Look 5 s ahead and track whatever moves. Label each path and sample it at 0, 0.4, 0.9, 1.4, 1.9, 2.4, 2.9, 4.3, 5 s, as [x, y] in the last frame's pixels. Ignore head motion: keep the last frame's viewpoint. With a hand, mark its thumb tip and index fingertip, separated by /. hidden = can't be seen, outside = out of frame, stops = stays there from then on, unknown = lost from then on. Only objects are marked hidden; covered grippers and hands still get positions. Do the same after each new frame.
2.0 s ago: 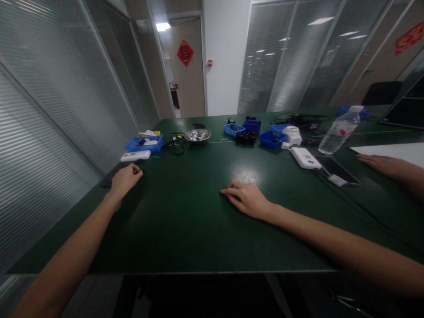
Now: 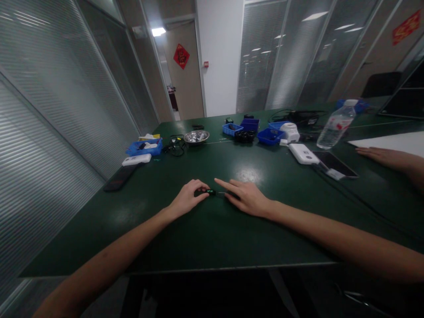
right hand: [228, 196]/[216, 179] [229, 197]/[215, 183] [228, 198]/[219, 194] [227, 198]/[218, 194] [227, 198]/[218, 194] [226, 198]/[216, 190] [226, 198]/[215, 188] [224, 200]/[217, 195] [224, 200]/[220, 199]

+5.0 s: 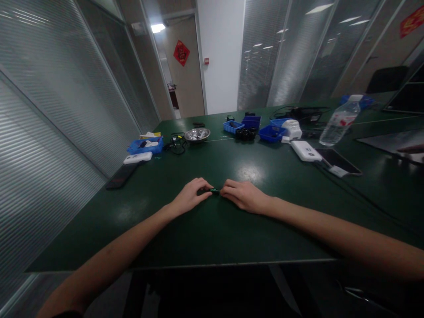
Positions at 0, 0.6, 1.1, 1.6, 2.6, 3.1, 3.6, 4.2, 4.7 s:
small dark-handled screwdriver: [224, 193] [224, 193] [224, 194] [224, 194] [226, 191] [226, 187] stops
left hand: [212, 194]/[214, 192] [211, 194]/[213, 192] [211, 194]/[213, 192] [211, 194]/[213, 192] [214, 195]/[215, 193] [213, 194]/[218, 183] [211, 194]/[218, 179] stops
right hand: [226, 197]/[222, 196] [227, 196]/[216, 189] [227, 198]/[223, 198] [227, 198]/[220, 197] [226, 196]/[217, 190] [227, 193]/[220, 188] [228, 191]/[221, 185] stops

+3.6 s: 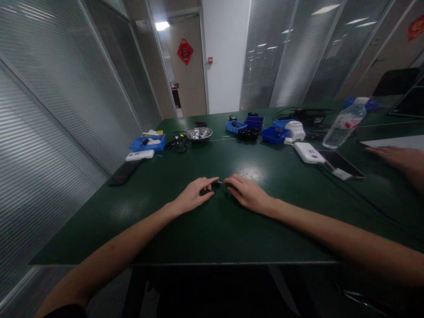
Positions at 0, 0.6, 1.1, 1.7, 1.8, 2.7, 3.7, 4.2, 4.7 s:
small dark-handled screwdriver: [229, 185] [229, 184] [229, 184] [229, 184] [229, 184] [234, 178] stops
small black device with green circuit board: [211, 187] [211, 186] [211, 186] [211, 187] [211, 187] [210, 188] [204, 181] [169, 169] [154, 168]
left hand: [213, 193]/[220, 178] [212, 193]/[220, 176] [210, 193]/[220, 177] [205, 192]/[220, 177] [205, 192]/[220, 177] [214, 196]/[217, 190] [203, 185]/[205, 185] [170, 171]/[170, 173] [155, 168]/[154, 170]
right hand: [230, 191]/[223, 185] [230, 190]/[223, 183] [230, 189]/[223, 183] [231, 189]/[223, 183] [231, 189]/[223, 183] [233, 182]/[228, 177] stops

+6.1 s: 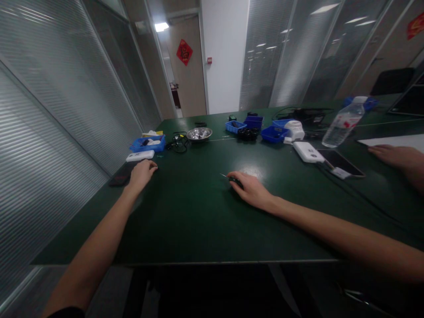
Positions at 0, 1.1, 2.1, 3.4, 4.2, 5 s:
small black device with green circuit board: [153, 168] [152, 169] [152, 169] [145, 163] stops

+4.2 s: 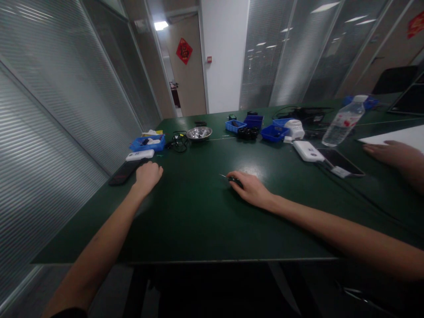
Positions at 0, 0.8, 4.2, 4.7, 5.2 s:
small black device with green circuit board: [145, 162] [145, 162] [145, 162] [145, 162] [153, 165]
right hand: [232, 184]/[227, 179] [232, 184]/[226, 179] [277, 286]/[243, 263] unknown

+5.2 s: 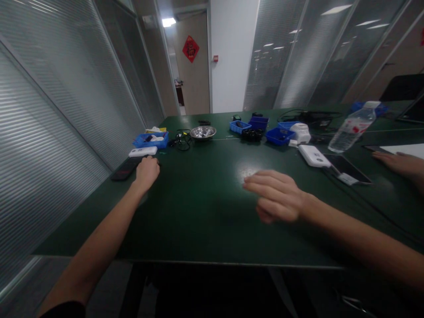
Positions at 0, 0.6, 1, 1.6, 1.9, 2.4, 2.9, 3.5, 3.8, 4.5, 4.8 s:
small dark-handled screwdriver: hidden [245, 173] [234, 186] [237, 190] [236, 191] [234, 191] [230, 192] [235, 181] stops
small black device with green circuit board: [156, 163] [199, 181] [211, 187] [210, 188] [210, 188] [210, 188] [210, 187] [212, 187] [213, 187] [184, 168] [160, 163]
left hand: [158, 164]/[158, 165] [201, 181]/[206, 180] [213, 190]/[217, 185] [214, 190]/[216, 188] [214, 190]/[216, 188] [214, 190]/[216, 188] [214, 190]/[216, 189] [214, 191]/[219, 184] [214, 192]/[220, 190] [184, 171]/[186, 168] [162, 165]/[161, 163]
right hand: [251, 215]/[248, 204] [242, 177]/[242, 172] [234, 191]/[230, 184] [236, 194]/[228, 185] [236, 194]/[228, 186] [236, 195]/[227, 185] [229, 194]/[222, 186] [234, 183]/[231, 177] stops

